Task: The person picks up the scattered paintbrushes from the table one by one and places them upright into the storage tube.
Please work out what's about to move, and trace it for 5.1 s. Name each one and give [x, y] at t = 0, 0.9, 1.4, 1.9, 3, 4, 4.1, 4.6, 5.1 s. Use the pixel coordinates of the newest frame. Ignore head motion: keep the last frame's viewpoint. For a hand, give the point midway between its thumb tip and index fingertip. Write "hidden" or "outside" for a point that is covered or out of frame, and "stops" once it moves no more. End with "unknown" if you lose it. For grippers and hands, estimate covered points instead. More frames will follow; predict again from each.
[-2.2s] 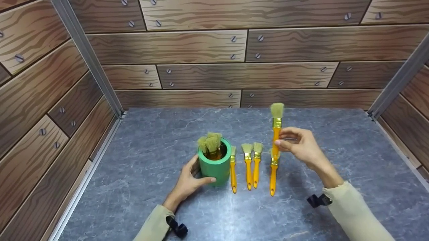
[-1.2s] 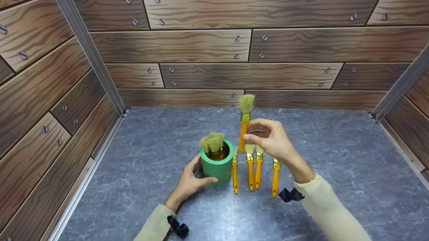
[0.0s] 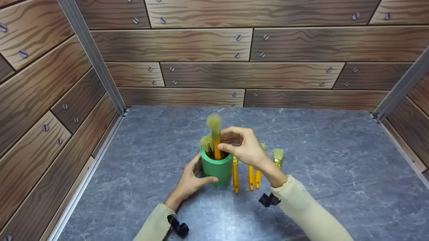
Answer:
orange-handled paintbrush: [278, 165] [278, 165] [278, 165] [278, 165] [281, 171] [278, 143] [277, 141] [261, 132] [242, 125]
right hand: [223, 145] [240, 143] [263, 153] [276, 167] [284, 176] [277, 154] [276, 151] [260, 141] [244, 137]

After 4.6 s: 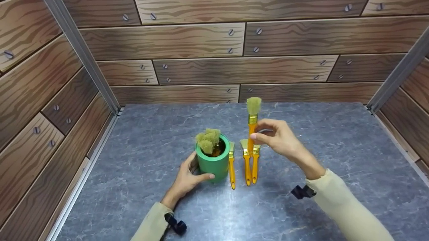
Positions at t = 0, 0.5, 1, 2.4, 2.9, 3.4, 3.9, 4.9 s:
orange-handled paintbrush: [252, 128] [234, 123] [223, 123] hidden hidden hidden hidden hidden
right hand: [255, 137] [239, 133] [229, 133] [245, 144] [255, 154] [259, 164] [260, 167] [263, 165]

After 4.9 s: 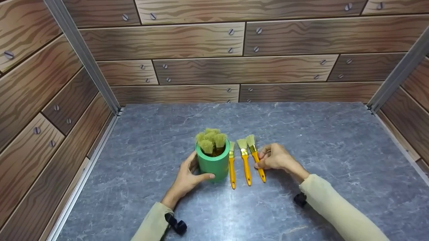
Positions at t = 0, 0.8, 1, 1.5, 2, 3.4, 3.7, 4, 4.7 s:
orange-handled paintbrush: [257, 159] [257, 145] [257, 139] [250, 131] [238, 126] hidden hidden hidden hidden
right hand: [263, 165] [262, 154] [262, 150] [254, 143] [243, 138] [227, 140] [234, 143] [239, 147] [249, 163]

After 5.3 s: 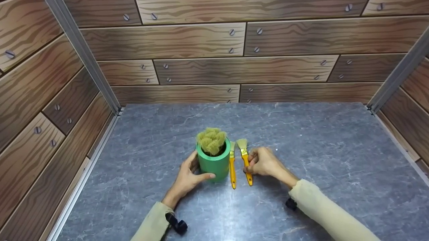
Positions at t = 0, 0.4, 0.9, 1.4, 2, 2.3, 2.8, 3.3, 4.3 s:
orange-handled paintbrush: [246, 162] [246, 161] [247, 143] [245, 128] [233, 120] [228, 119] [224, 125] hidden hidden
right hand: [252, 169] [252, 170] [252, 153] [249, 142] [237, 134] [232, 132] [228, 136] [232, 137] [238, 168]

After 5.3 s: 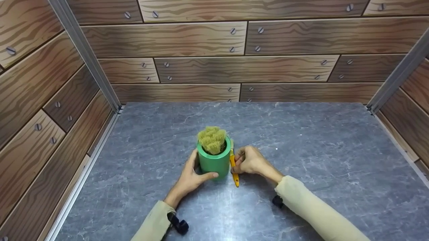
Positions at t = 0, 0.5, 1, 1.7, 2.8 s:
orange-handled paintbrush: [233, 163] [234, 163] [236, 147] [236, 124] [225, 131]
right hand: [240, 169] [241, 168] [243, 156] [241, 137] [229, 137]

